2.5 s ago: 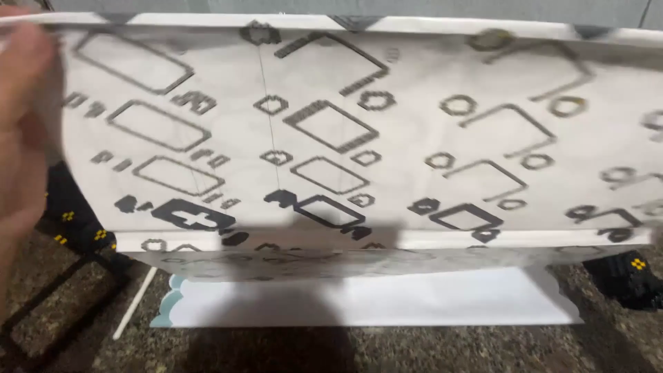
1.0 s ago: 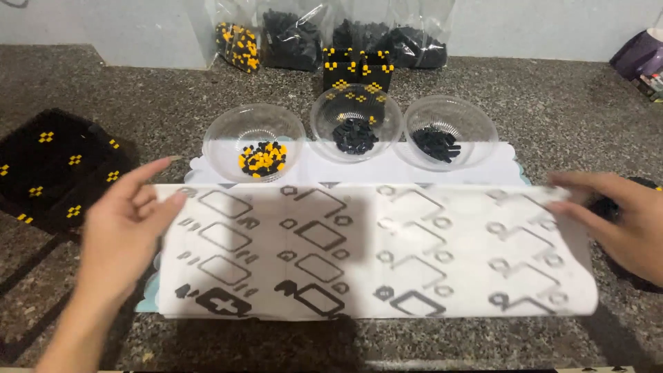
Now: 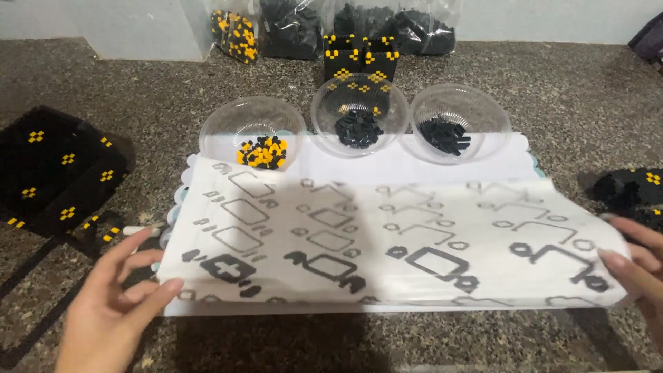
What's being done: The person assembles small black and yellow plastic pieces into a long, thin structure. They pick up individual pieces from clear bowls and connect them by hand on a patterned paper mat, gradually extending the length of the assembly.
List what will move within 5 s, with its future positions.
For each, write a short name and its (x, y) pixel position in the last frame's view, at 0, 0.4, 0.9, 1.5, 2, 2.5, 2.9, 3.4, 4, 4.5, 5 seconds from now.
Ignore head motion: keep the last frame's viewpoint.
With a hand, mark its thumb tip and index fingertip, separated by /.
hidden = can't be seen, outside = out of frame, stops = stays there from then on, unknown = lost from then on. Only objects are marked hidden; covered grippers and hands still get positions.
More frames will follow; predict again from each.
folded paper instruction sheet: (388, 240) (384, 254) (366, 264) (381, 284) (360, 278) (365, 269) (371, 250) (371, 248) stops
small white mallet: (137, 232) (137, 232) (137, 232) (137, 232) (137, 232) (137, 232) (137, 232) (137, 232) (118, 269) (242, 237) (263, 235)
left hand: (178, 294)/(148, 232) (192, 301)/(185, 251) (235, 306)/(249, 287) (229, 220)/(240, 213) (324, 346)/(334, 269) (351, 327)/(331, 262) (348, 321)/(338, 263) (166, 305)/(165, 277) (114, 298)/(105, 274) (202, 264)/(207, 243) (283, 191)/(301, 186)
right hand: (605, 262)/(613, 219) (583, 266)/(580, 236) (518, 340)/(518, 287) (554, 235)/(543, 212) (412, 319)/(404, 250) (400, 354)/(386, 279) (404, 314)/(384, 257) (392, 315)/(374, 261) (376, 249)/(364, 243) (375, 253)/(360, 239) (377, 241)/(361, 233)

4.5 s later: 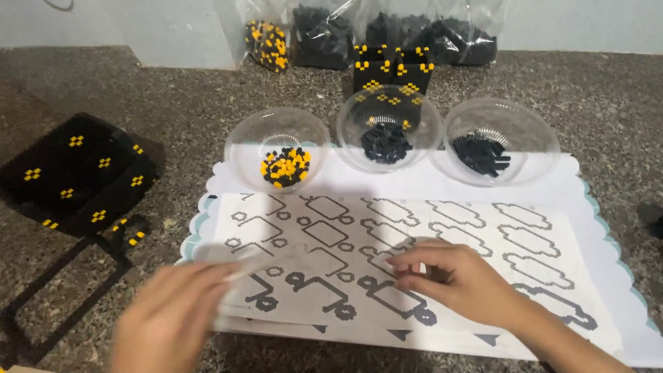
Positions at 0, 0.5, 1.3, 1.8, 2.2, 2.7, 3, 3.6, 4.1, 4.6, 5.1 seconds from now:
folded paper instruction sheet: (404, 269) (404, 269) (404, 269) (387, 283) (383, 278) (383, 270) (378, 272) (380, 272) (381, 274) (387, 276) (373, 273)
small white mallet: (254, 265) (276, 266) stops
left hand: (217, 282)/(223, 260) (304, 208)/(323, 203) (346, 222)/(357, 196) (345, 226)/(361, 213) (352, 215)/(360, 199) (353, 202)/(360, 195) (354, 204)/(358, 198) (346, 226)/(355, 198) (313, 236)/(319, 196) (263, 244)/(263, 196) (272, 160)/(274, 148)
right hand: (399, 282)/(383, 265) (401, 269)/(384, 258) (392, 278)/(391, 237) (417, 235)/(411, 224) (418, 222)/(414, 213) (407, 223)/(403, 201) (418, 217)/(413, 203) (428, 226)/(408, 200) (452, 235)/(436, 192) (502, 247)/(492, 200) (432, 242)/(427, 208)

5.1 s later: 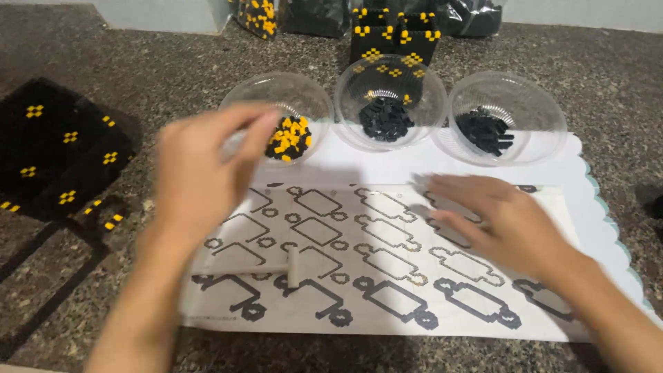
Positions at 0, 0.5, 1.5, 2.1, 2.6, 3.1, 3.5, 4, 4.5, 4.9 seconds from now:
thin black brick strip: hidden hidden hidden (487, 121) (391, 212) (394, 209) (397, 206) (400, 202) stops
left hand: (270, 131)/(271, 119) (329, 172)/(334, 147) (362, 211)/(372, 189) (359, 205)/(367, 185) (374, 212)/(379, 177) (400, 233)/(407, 217) (392, 220)/(406, 207) (388, 205)/(398, 189) stops
right hand: (441, 221)/(435, 186) (396, 221)/(380, 176) (489, 136)/(489, 107) (494, 140)/(489, 125) (384, 232)/(382, 196) (401, 216)/(393, 213) (415, 199)/(398, 210) (421, 201)/(416, 194) (420, 211)/(415, 189) (420, 215)/(418, 196)

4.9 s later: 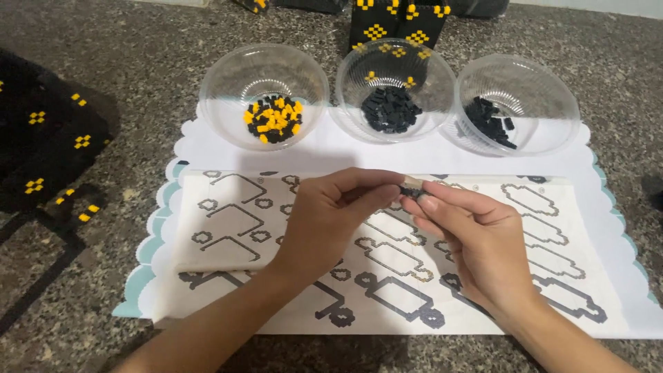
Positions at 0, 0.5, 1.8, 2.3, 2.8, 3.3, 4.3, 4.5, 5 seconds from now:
small white mallet: (236, 266) (236, 266) (236, 266) (236, 266) (236, 266) (268, 263) (379, 208) (377, 210) (390, 205)
thin black brick strip: (410, 192) (411, 193) (412, 196) (413, 200) (413, 205) (385, 218) stops
left hand: (394, 192)/(402, 178) (395, 195)/(401, 180) (398, 198)/(401, 187) (398, 201)/(404, 192) (400, 205)/(405, 193) (270, 267)/(263, 240) (369, 214)/(360, 220) (366, 210)/(370, 216) (376, 215)/(380, 213)
right hand: (428, 207)/(425, 185) (428, 209)/(425, 189) (428, 212)/(423, 192) (427, 217)/(423, 195) (422, 215)/(421, 197) (393, 226)/(385, 222) (402, 226)/(389, 206) (403, 229)/(394, 217) (408, 228)/(396, 216)

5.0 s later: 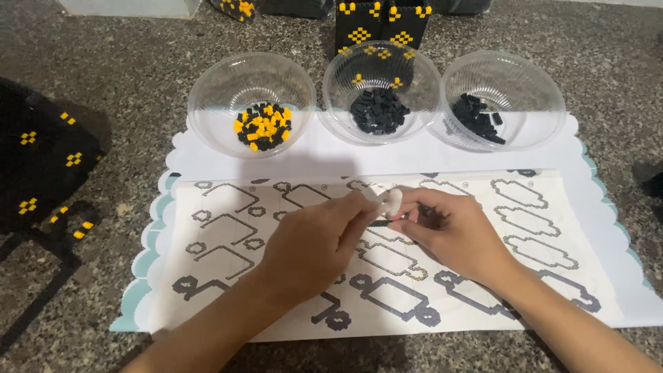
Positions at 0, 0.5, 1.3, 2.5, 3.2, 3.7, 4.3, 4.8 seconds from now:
small white mallet: (379, 208) (371, 217) (345, 172) (374, 226) (383, 221) (376, 218) (311, 205) (246, 219)
left hand: (366, 219)/(371, 216) (361, 214)/(364, 215) (337, 179)/(336, 175) (362, 221)/(365, 225) (365, 221)/(369, 228) (369, 215)/(370, 222) (310, 204)/(309, 200) (389, 238)/(387, 203)
right hand: (401, 229)/(388, 218) (398, 228)/(385, 216) (593, 312)/(584, 315) (394, 229)/(390, 210) (396, 235)/(386, 201) (395, 240)/(385, 205) (401, 232)/(391, 204) (401, 220)/(388, 196)

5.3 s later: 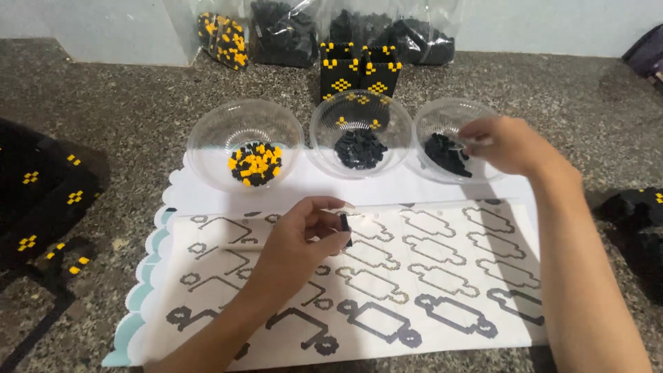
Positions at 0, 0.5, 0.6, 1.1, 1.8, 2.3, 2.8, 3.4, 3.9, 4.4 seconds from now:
thin black brick strip: (345, 228) (335, 219) (333, 219) (331, 218) (331, 213) (340, 218) (346, 220) (348, 224) (350, 225) (353, 227)
small black brick: hidden hidden hidden (419, 202) (392, 233) (366, 262) (384, 216) (368, 237) (365, 246) (364, 248)
left hand: (347, 237)/(346, 210) (336, 225)/(333, 201) (335, 227)/(334, 203) (335, 226)/(339, 212) (334, 223)/(339, 199) (340, 228)/(345, 213) (347, 229)/(350, 221) (352, 233)/(352, 219) (355, 235)/(353, 222) (356, 240)/(354, 222)
right hand: (465, 146)/(456, 137) (461, 155)/(459, 152) (460, 151)/(459, 155) (455, 168)/(429, 156) (412, 201)/(404, 198) (372, 263)/(357, 256) (385, 229)/(380, 210) (371, 249)/(367, 225) (365, 259)/(362, 228) (366, 260)/(360, 232)

